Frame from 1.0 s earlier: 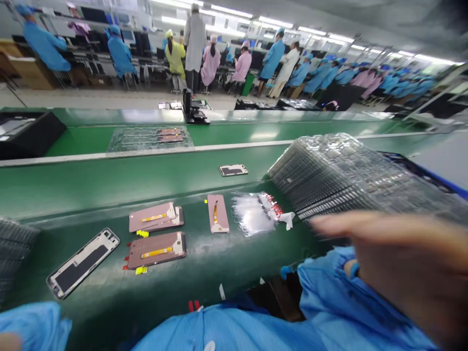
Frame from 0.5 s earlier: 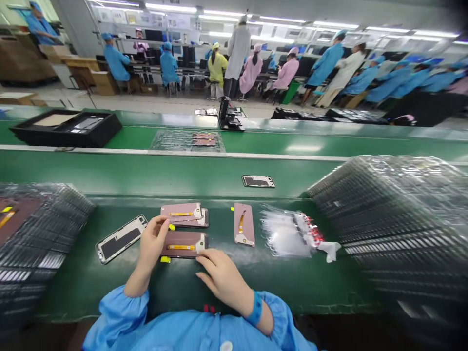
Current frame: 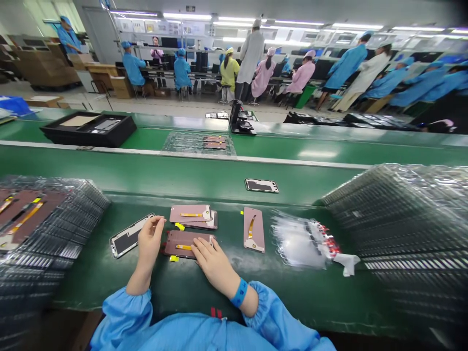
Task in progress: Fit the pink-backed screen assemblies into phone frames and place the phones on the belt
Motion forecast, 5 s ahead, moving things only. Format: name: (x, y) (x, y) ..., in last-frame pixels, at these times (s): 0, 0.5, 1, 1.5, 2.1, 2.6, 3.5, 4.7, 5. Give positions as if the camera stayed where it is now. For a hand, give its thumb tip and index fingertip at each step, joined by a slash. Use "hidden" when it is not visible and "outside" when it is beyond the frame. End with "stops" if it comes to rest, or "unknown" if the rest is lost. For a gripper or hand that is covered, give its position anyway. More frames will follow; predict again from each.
pink-backed screen assembly: (187, 244) (217, 222) (234, 262) (231, 266) (237, 278) (232, 275) (213, 249) (256, 231) (257, 231)
black and silver phone frame: (262, 185) (262, 185) (262, 185) (262, 185) (262, 185) (262, 185) (262, 185) (185, 180) (176, 170)
clear protective film with red tab: (187, 244) (216, 222) (233, 262) (229, 266) (235, 278) (231, 270) (305, 242) hidden hidden
left hand: (140, 222)/(139, 221) (170, 237)/(167, 239) (210, 244)/(214, 237) (212, 245)/(211, 237) (217, 256)/(218, 249) (204, 243)/(207, 249) (179, 225)/(184, 222) (159, 182)/(157, 171) (150, 170)/(140, 153)
right hand: (176, 261)/(170, 250) (207, 244)/(199, 230) (230, 230)/(224, 223) (220, 244)/(214, 247) (221, 238)/(215, 242) (209, 259)/(203, 260) (305, 233)/(305, 234) (242, 207)/(215, 210) (240, 208)/(217, 208)

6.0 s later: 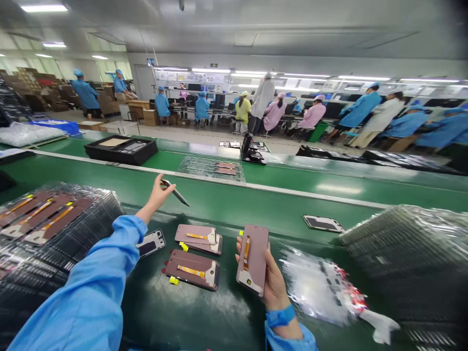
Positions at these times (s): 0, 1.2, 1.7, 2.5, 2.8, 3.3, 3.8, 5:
pink-backed screen assembly: (253, 258) (236, 266) (232, 263) (229, 264) (231, 265) (234, 269) (233, 270) (229, 237)
black and silver phone frame: (175, 193) (230, 251) (228, 253) (226, 253) (228, 254) (234, 257) (236, 259) (230, 235)
left hand: (152, 185)/(140, 174) (189, 284)/(197, 241) (195, 288)/(201, 244) (196, 287)/(202, 244) (196, 292)/(201, 244) (193, 302)/(202, 248) (189, 306)/(200, 250) (201, 275)/(191, 287)
right hand: (244, 250)/(229, 240) (209, 299)/(207, 262) (200, 302)/(203, 266) (198, 304)/(202, 265) (199, 305)/(202, 266) (199, 307)/(201, 270) (194, 307)/(199, 272) (228, 267)/(209, 264)

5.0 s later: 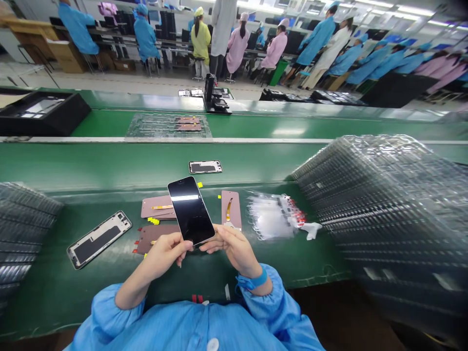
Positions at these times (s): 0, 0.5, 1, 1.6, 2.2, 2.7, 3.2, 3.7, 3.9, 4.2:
pink-backed screen assembly: (191, 211) (152, 183) (133, 167) (70, 161) stops
pink-backed screen assembly: (159, 207) (159, 207) (159, 207) (163, 208) (166, 205) (230, 199) (238, 203) (229, 222) (204, 236) (206, 240)
black and silver phone frame: (191, 211) (152, 183) (133, 167) (70, 161) stops
black and silver phone frame: (205, 167) (205, 167) (205, 167) (205, 167) (205, 167) (157, 165) (136, 160) (186, 252) (180, 259) (178, 258)
left hand: (172, 245)/(165, 256) (128, 172)/(127, 168) (107, 163)/(103, 158) (130, 206)/(122, 203) (137, 201)/(134, 198) (132, 174)/(123, 159) (102, 153)/(90, 147) (138, 247)/(147, 210) (141, 255)/(152, 213) (143, 257)/(153, 215)
right hand: (197, 229)/(179, 229) (164, 233)/(161, 222) (160, 248)/(152, 242) (156, 264)/(154, 245) (168, 231)/(161, 219) (210, 203)/(207, 192) (226, 196)/(200, 196) (210, 233)/(199, 207) (188, 261)/(181, 227) (187, 265)/(179, 232)

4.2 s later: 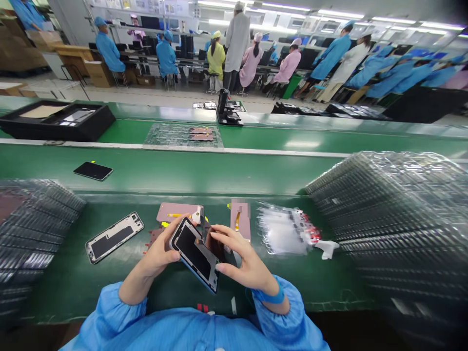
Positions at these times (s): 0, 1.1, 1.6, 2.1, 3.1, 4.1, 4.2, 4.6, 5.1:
pink-backed screen assembly: (217, 246) (203, 248) (203, 249) (203, 250) (204, 253) (203, 242) (199, 239) (193, 233) (210, 216)
black and silver phone frame: (196, 253) (193, 249) (194, 249) (195, 250) (199, 252) (204, 242) (199, 239) (193, 234) (210, 216)
left hand: (155, 257)/(165, 219) (172, 267)/(174, 220) (173, 267)/(175, 220) (175, 267)/(175, 221) (174, 277)/(174, 225) (159, 226)/(172, 223) (156, 221)/(170, 217) (147, 208)/(164, 206) (179, 257)/(183, 243)
right hand: (196, 271)/(190, 237) (183, 279)/(181, 244) (181, 281)/(179, 245) (181, 284)/(179, 246) (182, 286)/(180, 250) (185, 279)/(193, 227) (196, 258)/(192, 228) (194, 253)/(185, 263) (204, 242)/(194, 247)

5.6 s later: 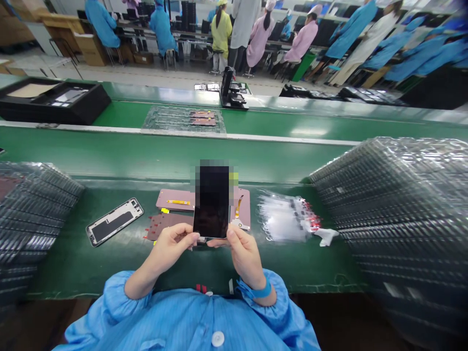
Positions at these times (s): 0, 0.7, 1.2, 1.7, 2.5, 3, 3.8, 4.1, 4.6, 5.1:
pink-backed screen assembly: (212, 202) (210, 203) (188, 168) (108, 154) stops
pink-backed screen assembly: (242, 208) (242, 208) (242, 204) (227, 198) (223, 223) (221, 215) (243, 222) (219, 230) (209, 238) (205, 241)
black and silver phone frame: (212, 202) (210, 203) (188, 168) (108, 154) stops
black and silver phone frame: (115, 221) (115, 221) (115, 221) (115, 221) (115, 221) (117, 217) (184, 236) (194, 248) (196, 247) (200, 241)
left hand: (177, 237)/(170, 249) (176, 235)/(174, 247) (154, 159)/(156, 157) (171, 149)/(166, 150) (189, 203)/(188, 198) (84, 245)/(71, 223) (134, 242)/(144, 202) (147, 251)/(161, 208) (159, 257)/(168, 211) (170, 262)/(172, 213)
right hand: (206, 231)/(193, 229) (202, 230)/(190, 228) (206, 216)/(212, 207) (203, 214)/(207, 198) (213, 211)/(185, 226) (218, 207)/(194, 212) (226, 233)/(217, 205) (198, 260)/(199, 218) (189, 267)/(187, 227) (180, 273)/(179, 232)

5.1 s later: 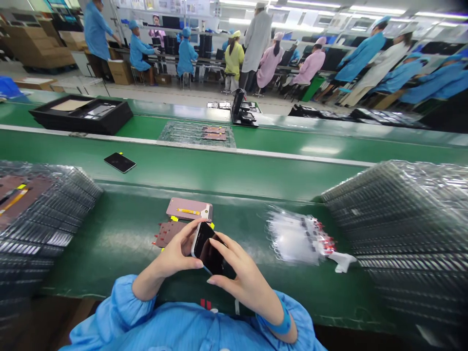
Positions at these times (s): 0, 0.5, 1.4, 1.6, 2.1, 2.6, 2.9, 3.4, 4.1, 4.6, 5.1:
pink-backed screen assembly: (216, 253) (214, 253) (213, 254) (212, 255) (211, 258) (211, 259) (210, 259) (211, 257) (205, 248) (224, 223) (220, 219)
black and silver phone frame: (211, 253) (209, 253) (209, 254) (208, 255) (208, 257) (208, 258) (209, 258) (212, 256) (206, 248) (225, 223) (221, 219)
left hand: (180, 270)/(185, 222) (179, 273)/(184, 223) (181, 271)/(184, 224) (181, 276)/(184, 224) (178, 282)/(184, 226) (179, 281)/(183, 225) (176, 279)/(182, 225) (177, 270)/(183, 223) (163, 211)/(178, 212) (186, 244)/(192, 246) (185, 243)/(185, 246)
right hand: (188, 284)/(190, 242) (188, 285)/(189, 244) (188, 287)/(188, 245) (187, 288)/(187, 246) (187, 290)/(187, 248) (187, 291)/(186, 248) (184, 293)/(186, 247) (191, 278)/(188, 245) (209, 249)/(192, 242) (215, 241)/(208, 249) (211, 247)/(199, 231)

